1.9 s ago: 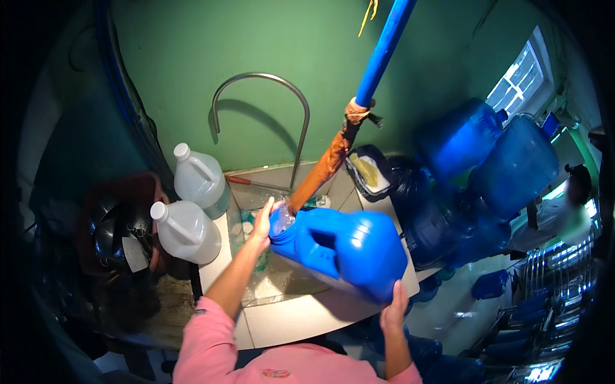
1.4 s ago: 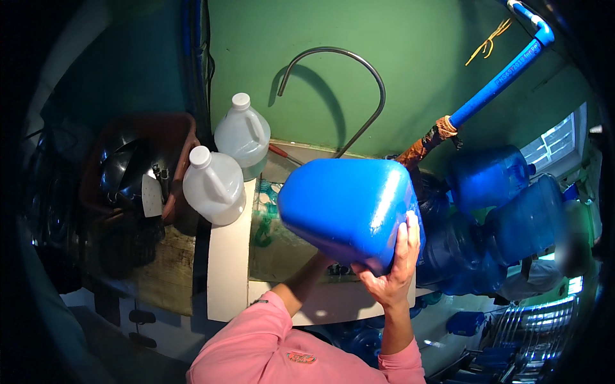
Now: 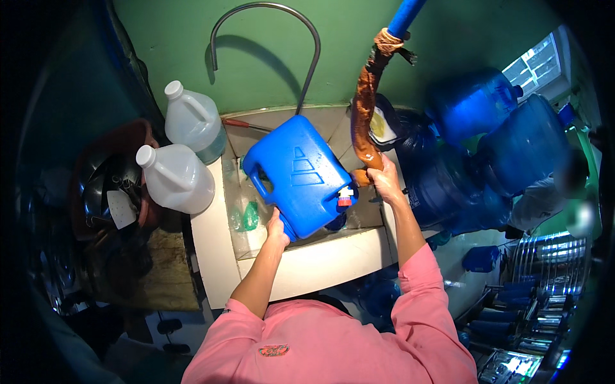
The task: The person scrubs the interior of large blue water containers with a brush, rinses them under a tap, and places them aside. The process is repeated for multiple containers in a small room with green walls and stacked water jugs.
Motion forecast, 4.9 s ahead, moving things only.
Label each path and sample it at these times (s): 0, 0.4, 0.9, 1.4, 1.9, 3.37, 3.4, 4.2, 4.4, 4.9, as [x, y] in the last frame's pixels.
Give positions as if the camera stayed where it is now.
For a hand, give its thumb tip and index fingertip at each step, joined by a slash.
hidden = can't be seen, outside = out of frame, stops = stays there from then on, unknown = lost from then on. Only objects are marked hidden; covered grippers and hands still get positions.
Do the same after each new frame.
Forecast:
blue rectangular jerrycan: [298, 178] [290, 182] [286, 184] [303, 187] [323, 190] [390, 183] [392, 185] [406, 182] [409, 181] [347, 197]
orange cloth-covered hose: [363, 120] [350, 118] [355, 122] [356, 91] [333, 103] [361, 79] [361, 79] [364, 84] [366, 84] [347, 103]
left hand: [276, 206]/[287, 205] [275, 208]/[289, 206] [270, 209]/[283, 207] [273, 209]/[272, 223] [320, 193]/[307, 193] [378, 142]/[356, 139] [379, 142]/[357, 138] [384, 147]/[360, 146] [387, 147]/[365, 146] [292, 173]/[302, 171]
right hand: [368, 172]/[365, 157] [361, 182]/[358, 170] [360, 182]/[359, 168] [359, 135]/[354, 123] [323, 143]/[315, 135] [418, 231]/[408, 217] [419, 233]/[410, 218] [443, 236]/[434, 216] [443, 235]/[440, 217] [384, 228]/[409, 202]

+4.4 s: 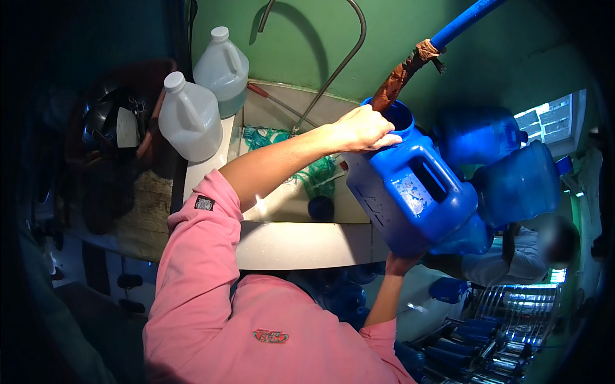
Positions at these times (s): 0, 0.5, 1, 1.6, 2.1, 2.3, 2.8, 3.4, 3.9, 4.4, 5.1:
blue rectangular jerrycan: [408, 182] [344, 185] [320, 165] [382, 220] [390, 229] [392, 230] [396, 231] [397, 224] [399, 225] [398, 222] [404, 225]
orange cloth-covered hose: [397, 83] [376, 93] stops
wide blue screw cap: [321, 207] [321, 207] [321, 207] [321, 207] [321, 207] [321, 207] [321, 207] [321, 207] [290, 182] [316, 162] [312, 163]
left hand: [400, 143]/[379, 138] [297, 150]/[306, 152] [298, 170]/[307, 176] [374, 207]/[354, 183] [339, 217]/[332, 212] [341, 222]/[346, 212] [352, 227]/[352, 217] [330, 218]/[330, 211] [295, 199]/[296, 197] [304, 153]/[309, 158] [306, 142]/[310, 153]
right hand: [427, 244]/[427, 228] [379, 216]/[406, 200] [268, 187]/[305, 132] [425, 259]/[438, 246] [408, 239]/[426, 221] [410, 236]/[427, 220] [418, 237]/[428, 228] [427, 239]/[437, 231] [430, 245]/[441, 238] [427, 240]/[438, 233] [416, 231]/[435, 220]

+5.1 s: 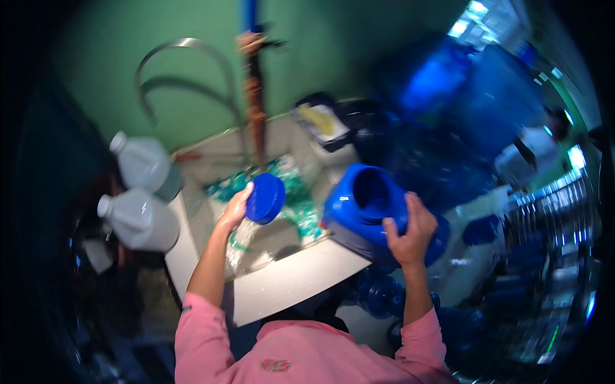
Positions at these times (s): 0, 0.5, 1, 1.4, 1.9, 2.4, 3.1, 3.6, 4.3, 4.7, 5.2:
blue rectangular jerrycan: [380, 216] [395, 224] [418, 249] [459, 296] [482, 209] [470, 176] [478, 190] [478, 190] [478, 190] hidden hidden
wide blue screw cap: [265, 199] [362, 184] [397, 206] [474, 266] [487, 184] [463, 143] [463, 137] hidden hidden hidden hidden
round blue water jug: [382, 296] [382, 296] [382, 296] [382, 296] [382, 296] [382, 296] [382, 296] [382, 296] [429, 298] [559, 304] [286, 207]
left hand: [249, 183]/[262, 189] [378, 155]/[356, 142] [371, 250]/[377, 242] [367, 257]/[372, 231] [360, 265]/[358, 227] [350, 267]/[355, 234] [342, 252]/[349, 215] [343, 254]/[353, 214] [364, 267]/[369, 224] [390, 249]/[384, 223] [300, 257]/[287, 192]
right hand: [389, 220]/[407, 197] [384, 227]/[409, 199] [419, 254]/[430, 228] [465, 299]/[474, 291] [483, 215]/[489, 206] [474, 158]/[479, 154] [484, 314]/[494, 312] [475, 310]/[484, 308] [411, 309]/[418, 305] [506, 310]/[522, 290] [295, 239]/[326, 188]

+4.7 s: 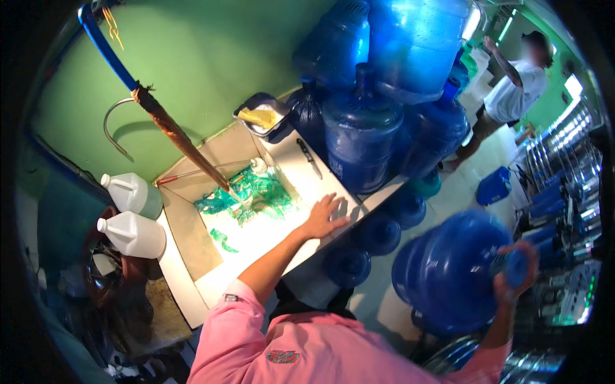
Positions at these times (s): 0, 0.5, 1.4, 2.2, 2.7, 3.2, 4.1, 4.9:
round blue water jug: [456, 274] [196, 199] [227, 219] [225, 219] [224, 217] [220, 216] [224, 212] [208, 219]
black-handled knife: [308, 157] [308, 157] [291, 168] [229, 204] [263, 173] [274, 170] hidden [256, 174]
left hand: [349, 222]/[342, 197] [187, 225]/[169, 178] [214, 197]/[211, 205] [205, 196]/[206, 206] [209, 195]/[211, 204] [210, 194]/[211, 206] [209, 191]/[209, 203] [212, 195]/[215, 198]
right hand: [499, 274]/[521, 242] [170, 208]/[170, 166] [302, 170]/[302, 166] [248, 216]/[239, 205] [279, 182]/[271, 172] [294, 181]/[284, 171] [279, 199]/[270, 188] [268, 178]/[266, 172]

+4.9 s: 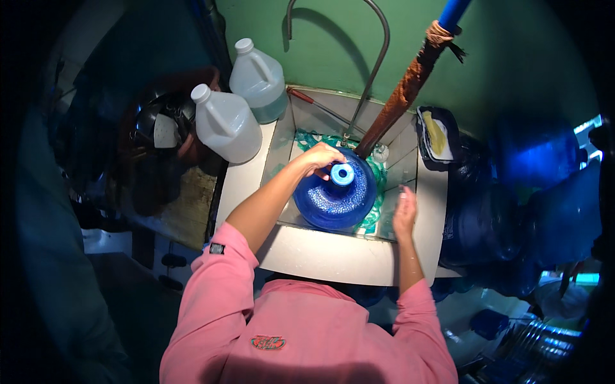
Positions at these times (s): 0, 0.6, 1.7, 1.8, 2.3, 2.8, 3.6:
orange cloth-covered hose: [399, 100] [399, 100] [399, 100] [399, 100] [402, 97] [407, 119] [407, 119]
round blue water jug: [334, 190] [328, 188] [323, 191] [323, 191] [338, 175] [359, 165] [364, 171]
black-handled knife: [404, 187] [368, 170] [365, 187] [399, 188] [443, 212] stops
green plastic seal wrapper: hidden [328, 160] [358, 137] [305, 121] hidden hidden hidden
yellow sponge: [433, 132] [433, 132] [433, 132] [433, 132] [433, 132] [430, 127] [412, 152]
left hand: [345, 160]/[344, 164] [327, 163]/[330, 168] [350, 135]/[348, 139] [300, 120]/[302, 130] [360, 182]/[354, 162] [369, 182]/[354, 160] [376, 198]/[369, 170]
right hand: [401, 192]/[402, 184] [359, 175]/[357, 171] [372, 180]/[366, 177] [398, 191]/[395, 187] [364, 152]/[370, 149] [433, 142]/[435, 128] [396, 168]/[404, 155]

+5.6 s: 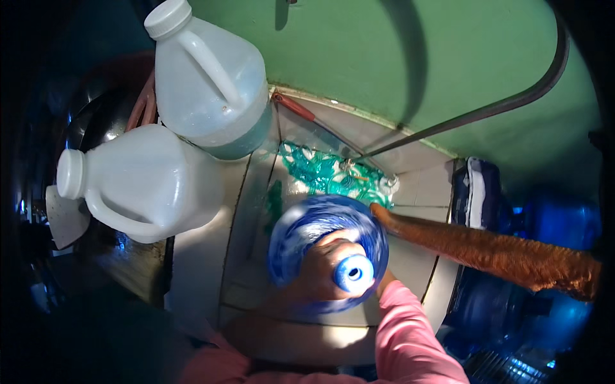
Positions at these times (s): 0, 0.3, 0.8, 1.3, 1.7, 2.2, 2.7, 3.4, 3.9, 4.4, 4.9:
orange cloth-covered hose: [480, 250] [480, 250] [480, 250] [480, 250] [480, 250] [480, 250] [480, 250] [494, 238] [487, 252] [471, 252] [486, 172]
round blue water jug: [328, 253] [327, 260] [333, 267] [350, 309] [381, 357] outside [398, 360] [347, 280] [336, 289] [351, 249] [352, 243]
yellow sponge: hidden hidden hidden [373, 279] [364, 299] [430, 249] [482, 195] [479, 215] stops
left hand: [367, 285]/[363, 255] [342, 303]/[353, 274] [352, 296]/[361, 270] [368, 259]/[350, 232] [362, 255]/[344, 237] [51, 303]/[60, 273] [370, 262]/[346, 242] [377, 239]/[369, 212] [313, 229]/[304, 208] [291, 212]/[302, 212] [280, 210]/[295, 212]
right hand: [371, 231]/[359, 234] [375, 236]/[361, 236] [362, 238]/[352, 234] [382, 248]/[373, 242] [338, 296]/[365, 282] [406, 270]/[391, 265] [442, 205]/[472, 178] [340, 233]/[355, 228] [357, 229]/[359, 237] [363, 286]/[358, 270] [396, 195]/[393, 188]

